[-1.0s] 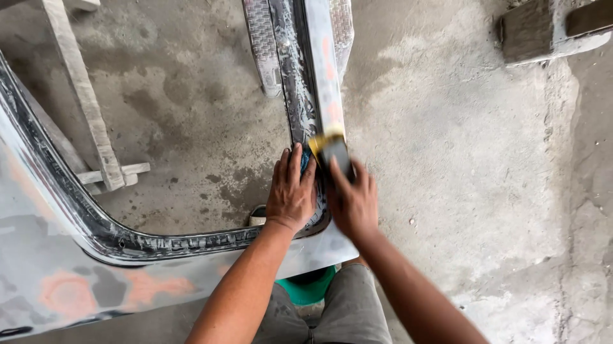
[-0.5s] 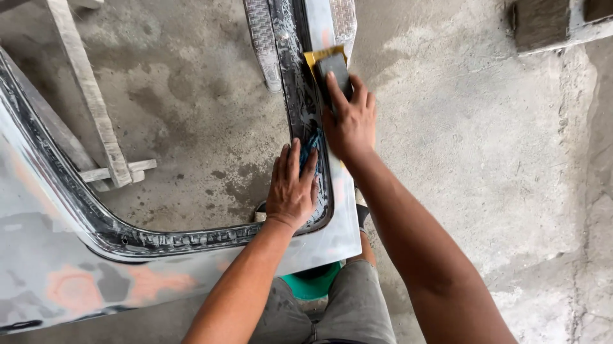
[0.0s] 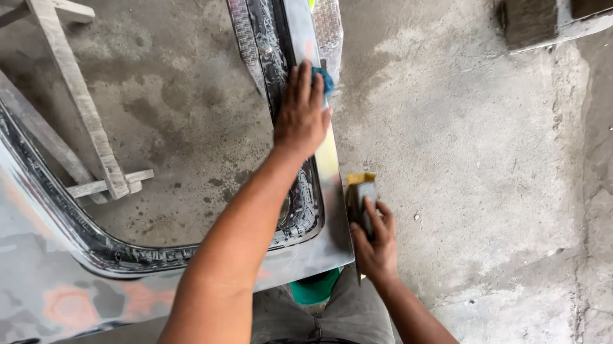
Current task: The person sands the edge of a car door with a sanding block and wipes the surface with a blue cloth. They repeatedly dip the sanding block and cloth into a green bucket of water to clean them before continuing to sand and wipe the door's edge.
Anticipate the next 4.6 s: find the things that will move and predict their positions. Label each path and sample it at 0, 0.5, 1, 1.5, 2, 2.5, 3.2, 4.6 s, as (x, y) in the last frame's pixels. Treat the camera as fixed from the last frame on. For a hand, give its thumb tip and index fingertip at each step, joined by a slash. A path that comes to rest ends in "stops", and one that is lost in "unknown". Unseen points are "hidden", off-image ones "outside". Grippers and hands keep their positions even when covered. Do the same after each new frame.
gray sanding block with yellow sandpaper: (363, 203) (375, 203) (362, 198) (319, 197) (321, 187) (310, 155) (321, 194) (325, 147)
blue cloth: (321, 81) (324, 164) (319, 220) (284, 212) (292, 194) (296, 201) (295, 196) (305, 195)
left hand: (325, 108)/(317, 74) (314, 172)/(323, 151) (309, 250)/(326, 230) (282, 229)/(282, 208) (289, 197)/(287, 181) (294, 203)/(290, 180) (298, 203)/(293, 180) (300, 205)/(296, 182)
right hand: (352, 226)/(364, 198) (365, 223)/(379, 197) (352, 222)/(367, 194) (314, 224)/(317, 197) (317, 216)/(318, 190) (313, 185)/(310, 157) (321, 221)/(318, 194) (321, 173)/(323, 144)

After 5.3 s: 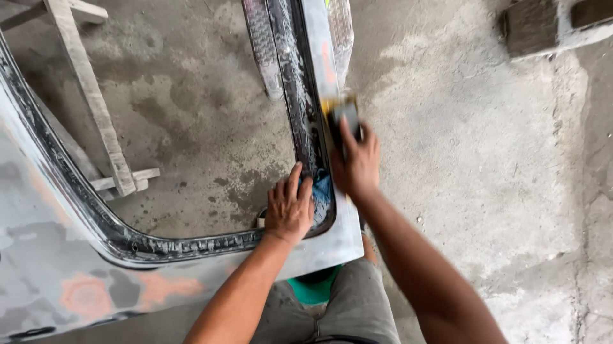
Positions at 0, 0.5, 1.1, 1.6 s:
gray sanding block with yellow sandpaper: (343, 121) (345, 204) (350, 203) (328, 123)
right hand: (335, 148)/(342, 119) (340, 225)/(344, 200) (343, 224)/(348, 199) (327, 152)/(329, 122)

